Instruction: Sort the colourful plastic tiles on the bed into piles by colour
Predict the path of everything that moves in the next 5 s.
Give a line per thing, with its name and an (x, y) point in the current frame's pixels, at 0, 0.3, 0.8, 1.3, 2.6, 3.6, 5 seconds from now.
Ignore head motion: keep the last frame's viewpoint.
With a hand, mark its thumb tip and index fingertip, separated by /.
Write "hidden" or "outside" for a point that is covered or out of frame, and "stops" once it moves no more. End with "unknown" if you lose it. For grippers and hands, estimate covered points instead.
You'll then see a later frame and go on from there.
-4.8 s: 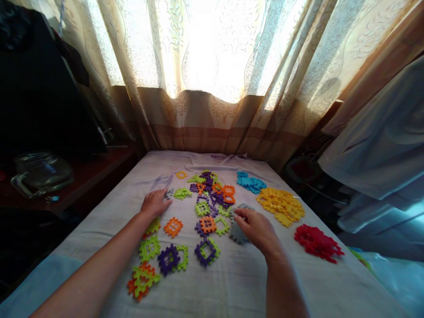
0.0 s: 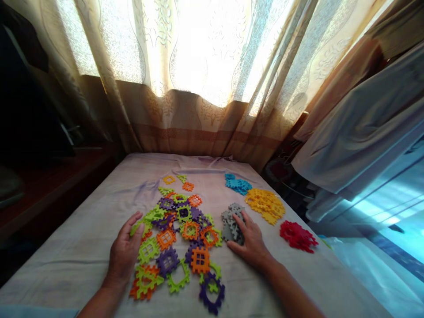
pile of grey tiles: (233, 223) (223, 202) (212, 181) (215, 184) stops
pile of green, purple and orange tiles: (180, 239) (178, 236) (178, 236) (178, 234) (181, 238) (183, 230) (184, 228)
green triangular tile: (148, 279) (148, 279) (148, 279) (148, 279) (151, 278) (161, 269) (160, 268)
green open frame tile: hidden hidden hidden hidden (215, 282) (217, 267) (217, 267)
left hand: (142, 224)/(141, 215) (143, 224)/(141, 215) (143, 225)/(142, 217) (143, 225)/(142, 218) (161, 300)/(150, 255) (157, 275)/(157, 252) (158, 269)/(159, 249)
right hand: (232, 241)/(232, 216) (221, 215)/(223, 197) (205, 188)/(211, 177) (178, 180)/(180, 174) (208, 306)/(205, 258) (228, 226)/(222, 224) (222, 227)/(215, 225)

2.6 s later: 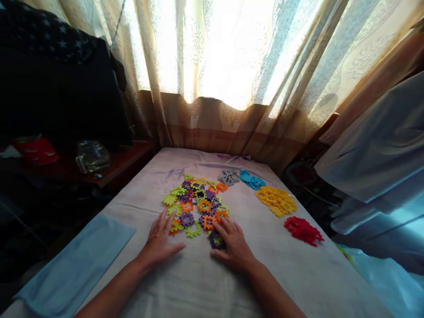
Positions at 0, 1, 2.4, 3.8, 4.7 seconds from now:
green triangular tile: (176, 225) (182, 220) (181, 220) (181, 236) (241, 217)
green arch frame tile: (193, 229) (193, 229) (193, 229) (193, 241) (248, 221)
green open frame tile: (218, 240) (221, 231) stops
left hand: (181, 242)/(175, 213) (179, 224)/(180, 211) (180, 221)/(181, 211) (177, 242)/(175, 228) (186, 237)/(189, 224)
right hand: (211, 254)/(212, 225) (233, 205)/(230, 205) (228, 205)/(224, 205) (190, 242)/(190, 241) (226, 227)/(223, 227)

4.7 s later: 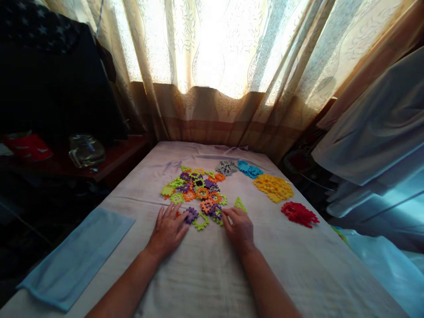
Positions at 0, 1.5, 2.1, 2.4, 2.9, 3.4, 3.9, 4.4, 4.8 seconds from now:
green open frame tile: (218, 216) (219, 218) (207, 220) (221, 214) (248, 206) (247, 206) (247, 206) hidden hidden
green cut-out tile: hidden (221, 199) (221, 199) (221, 199) (221, 199) (219, 199) (220, 197) (221, 200) (239, 199)
right hand: (225, 213)/(221, 213) (222, 215)/(227, 213) (204, 225)/(207, 212) (219, 218)/(222, 208) (246, 207)/(253, 204) (217, 204)/(218, 196) (207, 208)/(203, 202) (222, 205)/(222, 204) (240, 201)/(240, 201)

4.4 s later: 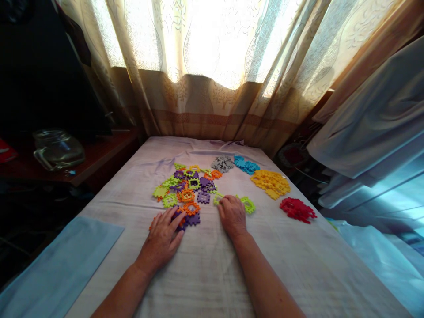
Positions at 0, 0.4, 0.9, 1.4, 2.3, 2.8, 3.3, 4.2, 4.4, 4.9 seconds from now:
green cut-out tile: (219, 200) (237, 198) (237, 199) (237, 199) (237, 199) hidden hidden hidden hidden hidden
green lattice tile: hidden hidden hidden (186, 196) (194, 188) (207, 186) (230, 184) hidden hidden hidden
right hand: (220, 205)/(219, 204) (239, 200)/(239, 200) (201, 204)/(192, 194) (202, 203)/(196, 207) (194, 195)/(197, 190) (207, 192)/(210, 188) (230, 188)/(234, 186) (237, 183)/(233, 183) (225, 184)/(222, 185) (225, 184)/(222, 185)

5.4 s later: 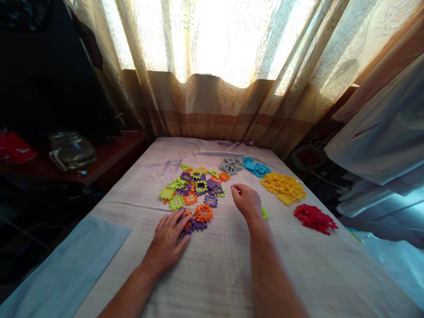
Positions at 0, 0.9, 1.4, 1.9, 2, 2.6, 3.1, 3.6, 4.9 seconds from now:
small green tile: (221, 193) (219, 193) (216, 191) (219, 191) (219, 192) (234, 192) (236, 194) stops
left hand: (185, 235)/(191, 217) (184, 232)/(188, 215) (188, 230)/(186, 209) (186, 220)/(188, 205) (186, 219)/(188, 205) (186, 217)/(188, 205) (167, 208)/(170, 199) (152, 200)/(154, 194) (154, 200)/(156, 194)
right hand: (233, 188)/(231, 189) (224, 200)/(217, 192) (217, 201)/(208, 200) (224, 200)/(220, 191) (222, 200)/(220, 194) (235, 195)/(236, 195) (220, 194)/(217, 191) (202, 195)/(201, 191) (223, 195)/(220, 194)

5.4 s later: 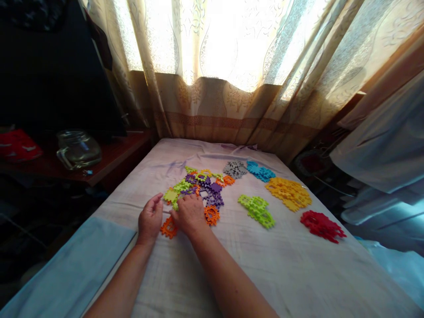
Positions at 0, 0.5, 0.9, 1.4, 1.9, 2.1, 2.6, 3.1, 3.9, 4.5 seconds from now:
green window tile: (178, 204) (177, 200) (178, 202) (184, 193) (250, 205) (251, 205) (244, 203) hidden hidden hidden
solid green square tile: (171, 195) (171, 195) (171, 195) (171, 195) (171, 195) (171, 195) (174, 198) (173, 202) (250, 195) (250, 201)
left hand: (160, 201)/(162, 195) (161, 201)/(161, 195) (161, 201)/(162, 195) (161, 202)/(162, 195) (162, 202)/(163, 195) (162, 202)/(163, 195) (172, 209)/(173, 204) (167, 205)/(171, 203) (190, 216)/(193, 204) (195, 225)/(200, 217)
right hand: (172, 210)/(178, 206) (178, 205)/(178, 205) (174, 209)/(182, 204) (191, 195)/(191, 200) (258, 204)/(255, 204) (260, 203)/(257, 204) (247, 202)/(245, 203) (227, 204)/(224, 205) (259, 198)/(256, 195) (267, 208)/(267, 210)

